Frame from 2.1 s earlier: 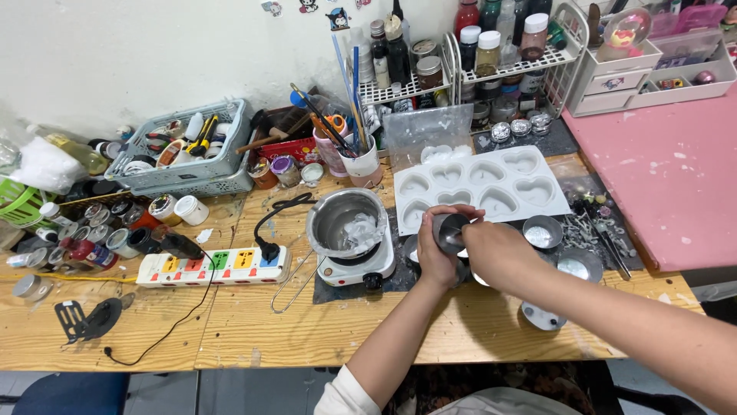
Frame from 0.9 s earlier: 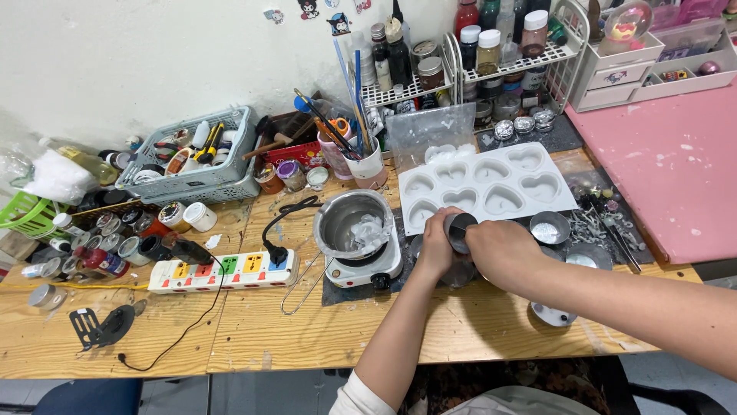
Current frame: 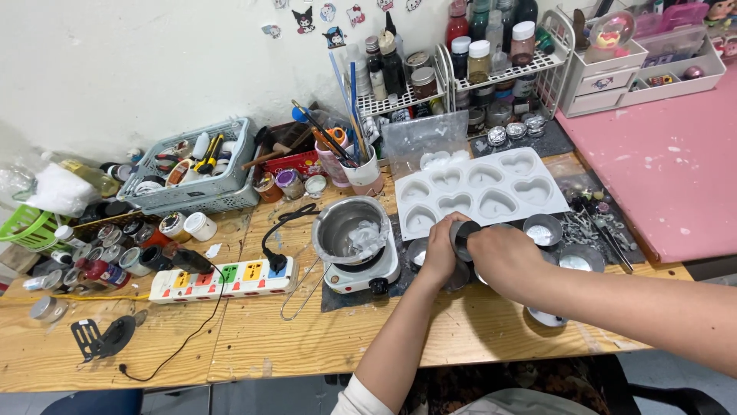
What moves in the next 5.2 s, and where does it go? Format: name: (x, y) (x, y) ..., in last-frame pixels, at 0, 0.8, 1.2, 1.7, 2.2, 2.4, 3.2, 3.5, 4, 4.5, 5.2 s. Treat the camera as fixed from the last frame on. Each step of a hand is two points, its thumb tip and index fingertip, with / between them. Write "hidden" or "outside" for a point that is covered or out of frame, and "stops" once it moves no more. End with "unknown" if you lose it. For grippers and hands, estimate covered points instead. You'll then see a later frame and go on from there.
small round metal tin: (464, 239) (466, 237) (459, 229) (452, 227) (445, 224) (447, 225) (445, 231) (442, 225) (436, 227) (450, 233) (453, 235)
metal spoon: hidden (469, 239) (515, 257) (371, 207) (450, 203) (459, 231) (457, 226) (450, 220) hidden hidden hidden
left hand: (447, 216)/(469, 229) (449, 216)/(469, 227) (436, 208)/(461, 213) (451, 218)/(463, 225) (419, 209)/(449, 206) (419, 212)/(450, 210) (417, 221)/(447, 211) (409, 214)/(441, 208) (412, 220)/(435, 212) (434, 211)/(460, 222) (447, 219)/(459, 233)
right hand: (487, 255)/(489, 258) (477, 250)/(491, 251) (470, 235)/(487, 256) (370, 208)/(394, 207) (453, 211)/(465, 200) (495, 242)/(492, 236) (489, 239)/(488, 233) (478, 232)/(482, 230) (462, 241)/(465, 242) (477, 242)/(478, 241) (473, 254)/(478, 252)

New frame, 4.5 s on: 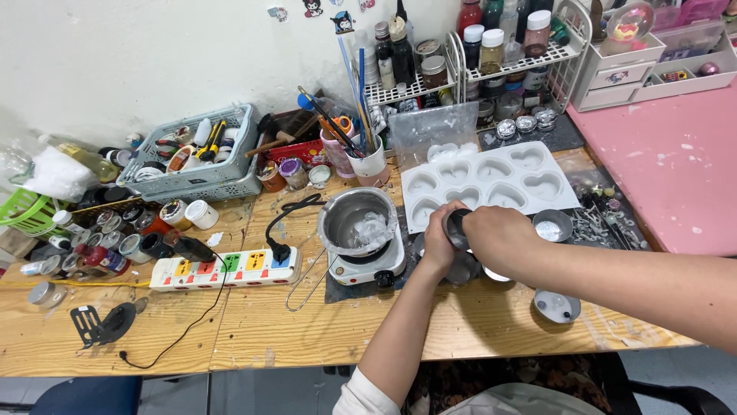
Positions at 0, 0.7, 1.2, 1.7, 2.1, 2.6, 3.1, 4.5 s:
metal spoon: hidden hidden hidden hidden hidden (521, 248) (388, 194) (460, 213)
left hand: (441, 206)/(468, 217) (453, 214)/(466, 229) (439, 209)/(466, 219) (454, 216)/(467, 231) (450, 207)/(474, 222) (431, 205)/(459, 206) (444, 206)/(453, 220) (425, 209)/(449, 211)
right hand: (485, 238)/(486, 237) (481, 250)/(486, 248) (478, 244)/(482, 244) (483, 256)/(486, 254) (498, 247)/(497, 248) (470, 233)/(491, 252) (390, 205)/(405, 208) (487, 225)/(489, 225)

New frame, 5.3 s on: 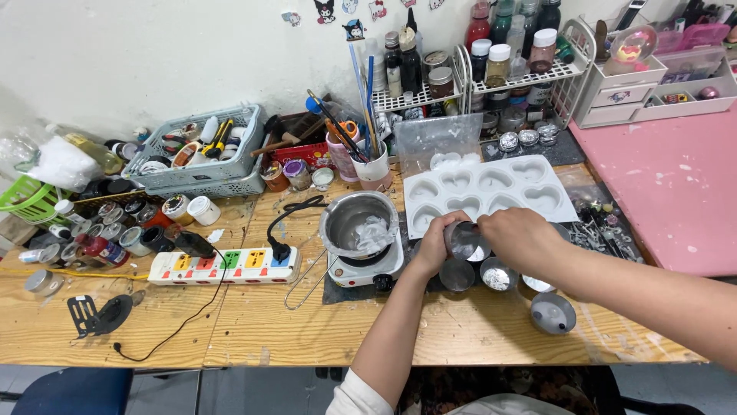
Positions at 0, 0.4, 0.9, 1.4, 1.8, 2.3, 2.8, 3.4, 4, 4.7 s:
metal spoon: (474, 228) (485, 233) (490, 234) (480, 229) (480, 235) (479, 223) (467, 221) (474, 223) (475, 236) (521, 271)
left hand: (448, 215)/(470, 229) (460, 219)/(479, 234) (462, 221)/(488, 227) (455, 217)/(476, 229) (461, 227)/(477, 240) (455, 210)/(472, 212) (441, 214)/(461, 223) (448, 214)/(470, 228) (454, 221)/(473, 234) (454, 229)/(474, 232)
right hand: (501, 238)/(495, 233) (495, 237)/(510, 239) (488, 243)/(500, 246) (507, 241)/(508, 241) (505, 245)/(504, 244) (497, 236)/(504, 234) (482, 231)/(488, 229) (477, 230)/(492, 229) (501, 246)/(500, 246) (468, 254)/(490, 274)

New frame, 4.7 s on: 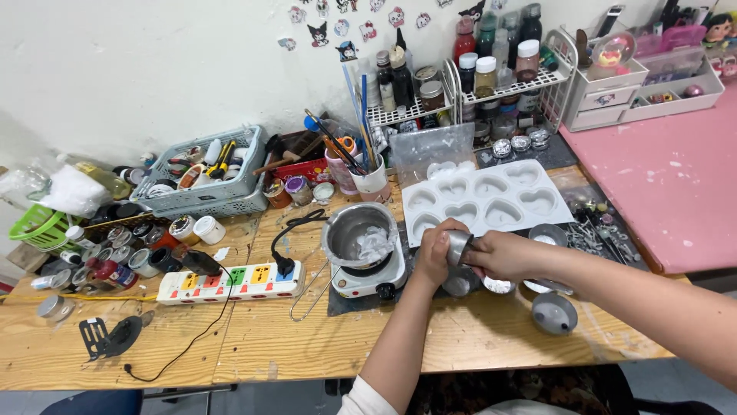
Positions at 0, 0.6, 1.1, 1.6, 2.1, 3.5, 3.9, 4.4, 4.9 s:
small round metal tin: (458, 247) (453, 230) (456, 234) (458, 237) (453, 226) (454, 240) (459, 248) stops
metal spoon: (512, 272) (510, 252) (386, 208) (400, 196) (485, 211) hidden hidden hidden (465, 243)
left hand: (444, 234)/(465, 236) (425, 218)/(448, 216) (445, 222)/(455, 234) (432, 216)/(462, 218) (429, 221)/(457, 211) (435, 222)/(458, 226) (453, 225)/(474, 236) (457, 227)/(474, 241) (448, 226)/(469, 237)
right hand: (461, 258)/(483, 277) (465, 236)/(485, 257) (379, 216)/(406, 216) (397, 202)/(415, 195) (491, 217)/(513, 215) (481, 245)/(482, 247) (483, 253)/(485, 254) (483, 262)/(485, 261) (483, 259)/(487, 263)

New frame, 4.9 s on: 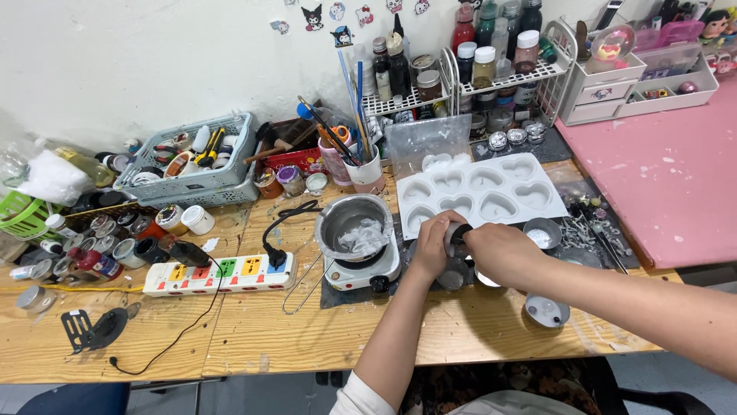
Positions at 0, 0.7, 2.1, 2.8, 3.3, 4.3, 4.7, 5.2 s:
small round metal tin: (458, 240) (463, 241) hidden (444, 221) (444, 221) (448, 227) stops
metal spoon: (459, 235) (516, 267) (378, 197) (462, 210) (445, 212) (452, 217) (461, 216) (462, 211)
left hand: (444, 218)/(464, 229) (448, 225)/(467, 225) (412, 210)/(435, 202) (414, 206)/(445, 206) (424, 206)/(446, 215) (430, 208)/(450, 217) (435, 213)/(458, 225) (431, 208)/(455, 210)
right hand: (478, 252)/(481, 256) (463, 255)/(478, 271) (382, 201)/(393, 196) (492, 219)/(489, 214) (476, 220)/(478, 215) (480, 226)/(481, 222) (484, 225)/(482, 219) (488, 222)/(487, 217)

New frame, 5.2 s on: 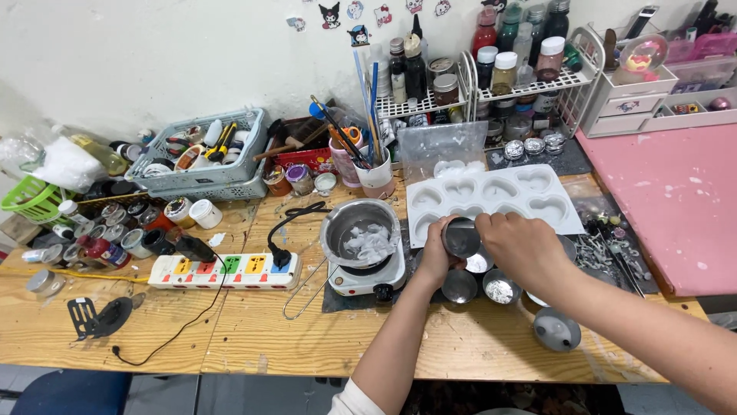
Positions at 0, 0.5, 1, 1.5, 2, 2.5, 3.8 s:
small round metal tin: (461, 237) (465, 233) (469, 233) (470, 237) (472, 237) (465, 238) (473, 223)
metal spoon: (470, 225) (472, 225) (483, 229) (485, 233) (490, 223) (471, 225) (478, 222)
left hand: (438, 218)/(464, 222) (442, 217)/(464, 218) (445, 216)/(467, 223) (448, 214)/(472, 228) (449, 215)/(471, 233) (441, 218)/(467, 230) (462, 217)/(464, 207)
right hand: (497, 237)/(496, 232) (495, 237)/(498, 229) (491, 232)/(491, 210) (492, 239)/(496, 229) (502, 227)/(504, 218) (502, 237)/(496, 230) (480, 233)/(492, 247)

